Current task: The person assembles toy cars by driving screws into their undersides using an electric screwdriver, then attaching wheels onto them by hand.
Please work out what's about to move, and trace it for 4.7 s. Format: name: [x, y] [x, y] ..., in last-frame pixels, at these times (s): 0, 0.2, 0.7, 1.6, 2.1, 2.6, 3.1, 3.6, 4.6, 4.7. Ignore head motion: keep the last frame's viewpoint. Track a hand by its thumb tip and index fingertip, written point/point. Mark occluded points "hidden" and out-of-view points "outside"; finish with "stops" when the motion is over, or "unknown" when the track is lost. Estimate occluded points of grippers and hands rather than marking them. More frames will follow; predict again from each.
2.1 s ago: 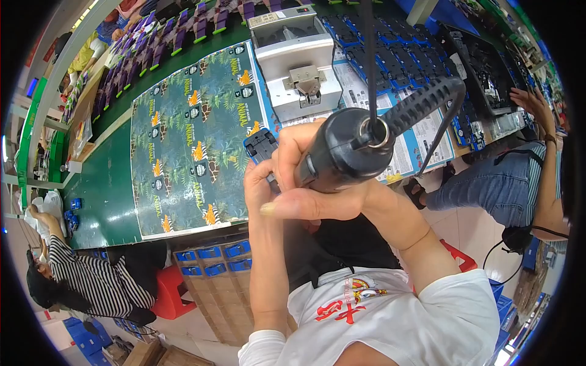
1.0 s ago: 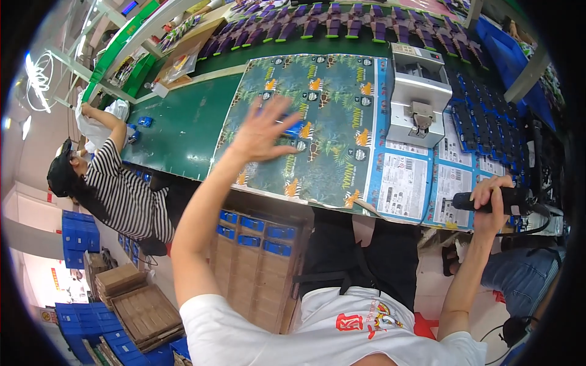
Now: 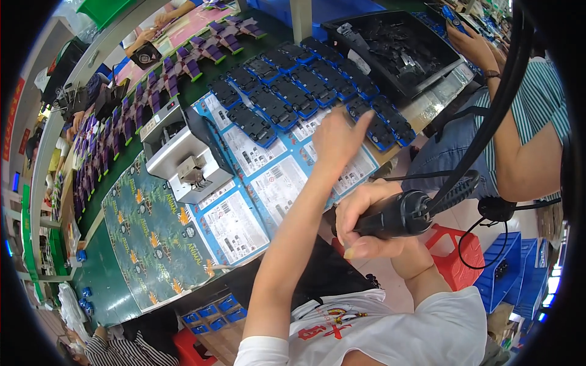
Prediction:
black electric screwdriver: [392, 218] [394, 211] [417, 204] [328, 68] [389, 118] [354, 148] [348, 132] [365, 138] [378, 78] [379, 71]
blue toy car: [373, 126] [372, 124] [387, 143] [285, 190] [297, 188] [300, 193] [299, 191] [300, 190] [291, 192] [291, 193]
left hand: [369, 118]/[343, 119] [368, 121]/[350, 113] [390, 140]/[372, 130] [287, 174]/[285, 166] [296, 169]/[296, 160] [302, 168]/[296, 155] [300, 167]/[294, 152] [307, 175]/[299, 157] [297, 179]/[291, 168] [297, 180]/[290, 169]
right hand: [343, 249]/[350, 224] [350, 246]/[357, 218] [399, 223]/[392, 203] [275, 74]/[293, 82] [347, 115]/[350, 111] [277, 166]/[302, 152] [278, 166]/[297, 145] [303, 161]/[314, 144] [391, 45]/[366, 51] [394, 35]/[368, 42]

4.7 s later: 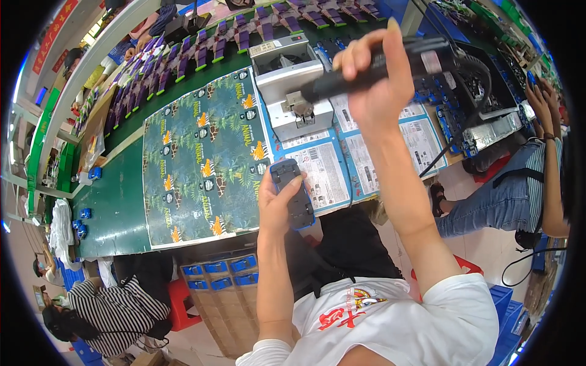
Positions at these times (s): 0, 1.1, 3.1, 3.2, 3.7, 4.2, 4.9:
black electric screwdriver: [380, 71] [454, 14] outside outside [544, 82] [477, 39] [457, 29]
blue toy car: [292, 192] [312, 215] [286, 215] [285, 213] [280, 96] [285, 100] [285, 108]
left hand: [297, 180]/[291, 168] [322, 220]/[305, 196] [292, 197]/[290, 181] [290, 195]/[287, 172] [290, 63]/[282, 50] [296, 69]/[289, 46] [295, 75]/[289, 48]
right hand: [395, 35]/[369, 42] [314, 222]/[313, 204] unknown

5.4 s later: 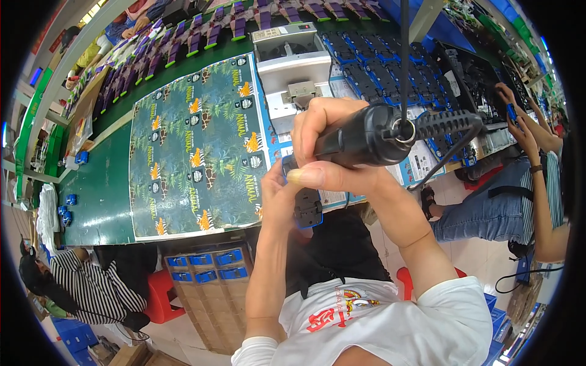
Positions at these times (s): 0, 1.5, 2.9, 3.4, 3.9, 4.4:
black electric screwdriver: [357, 137] [376, 145] [357, 177] [346, 194] [404, 201] [432, 160]
blue toy car: [303, 192] [277, 167] [281, 165] [278, 162] [275, 162] [170, 167]
left hand: [307, 169]/[303, 154] [287, 166]/[264, 136] [286, 167]/[278, 146] [284, 165]/[284, 144] [270, 150]/[277, 137] [181, 193]/[161, 153]
right hand: [292, 181]/[312, 154] [323, 168]/[330, 160] [311, 241]/[316, 201] [308, 258]/[317, 223] [375, 264]/[368, 222] [442, 162]/[435, 148]

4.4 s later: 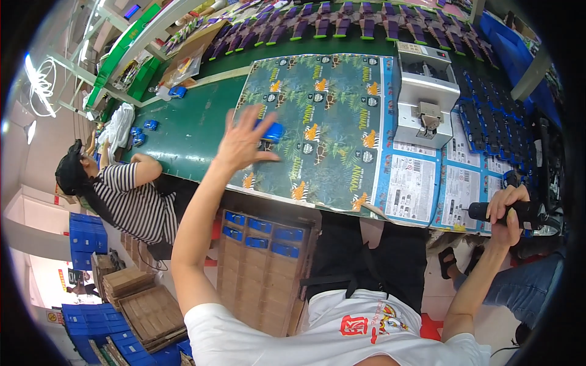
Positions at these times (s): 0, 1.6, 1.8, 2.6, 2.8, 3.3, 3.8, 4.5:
black electric screwdriver: [508, 213] hidden [513, 180] [479, 95] [464, 72] [499, 148] [478, 149] [481, 163]
blue toy car: [266, 131] [142, 111] stops
blue toy car: hidden [407, 165] [410, 174] [400, 180] [399, 179] [401, 185] [398, 187] [404, 186]
left hand: [284, 157]/[279, 113] [404, 138]/[409, 141] [417, 154]/[416, 147] [409, 170]/[411, 159] [407, 166]/[407, 158] [411, 171]/[413, 161] [411, 174]/[411, 164] [416, 176]/[417, 166]

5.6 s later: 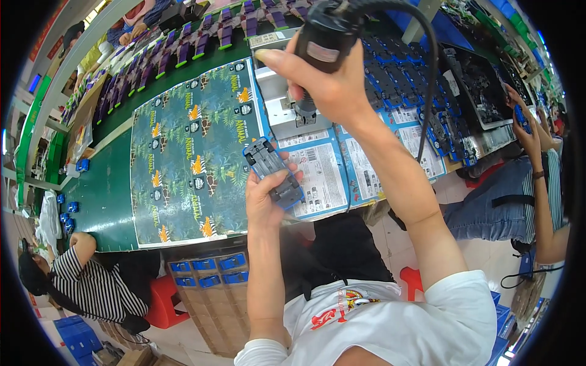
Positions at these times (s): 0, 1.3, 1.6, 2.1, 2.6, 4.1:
black electric screwdriver: [322, 48] [348, 165] [348, 159] [387, 174] [403, 150] [362, 149]
blue toy car: [273, 173] [275, 169] [274, 169] [269, 171] [208, 154] hidden
left hand: [282, 175]/[274, 147] [285, 166]/[278, 149] [285, 168]/[277, 149] [279, 167]/[268, 146] [217, 154]/[206, 138] [268, 184]/[272, 166]
right hand: [265, 64]/[283, 69] [301, 213]/[311, 185] [295, 208]/[306, 182] [358, 214]/[346, 172] [390, 143]/[389, 140] [315, 168]/[330, 152]

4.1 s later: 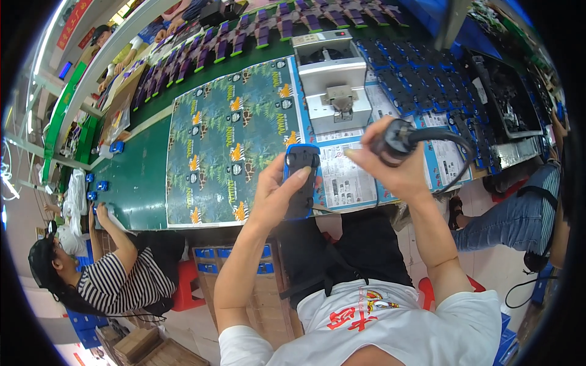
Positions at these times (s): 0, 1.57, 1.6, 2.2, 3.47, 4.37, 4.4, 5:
black electric screwdriver: [394, 144] [373, 146] [372, 146] [371, 144] [376, 137] [370, 142] stops
blue toy car: [299, 181] [329, 183] [328, 184] [331, 184] [332, 183] [331, 185] [331, 185] [336, 190]
left hand: [306, 172]/[310, 156] [299, 153]/[332, 146] [299, 153]/[331, 146] [312, 155]/[336, 145] [336, 168]/[333, 144] [315, 165]/[326, 139] [311, 163]/[327, 140] [315, 168]/[335, 143]
right hand: [351, 159]/[365, 145] [337, 171]/[343, 145] [338, 171]/[343, 145] [337, 174]/[345, 147] [339, 155]/[344, 149] [336, 160]/[342, 144] [335, 161]/[344, 145] [336, 165]/[347, 149]

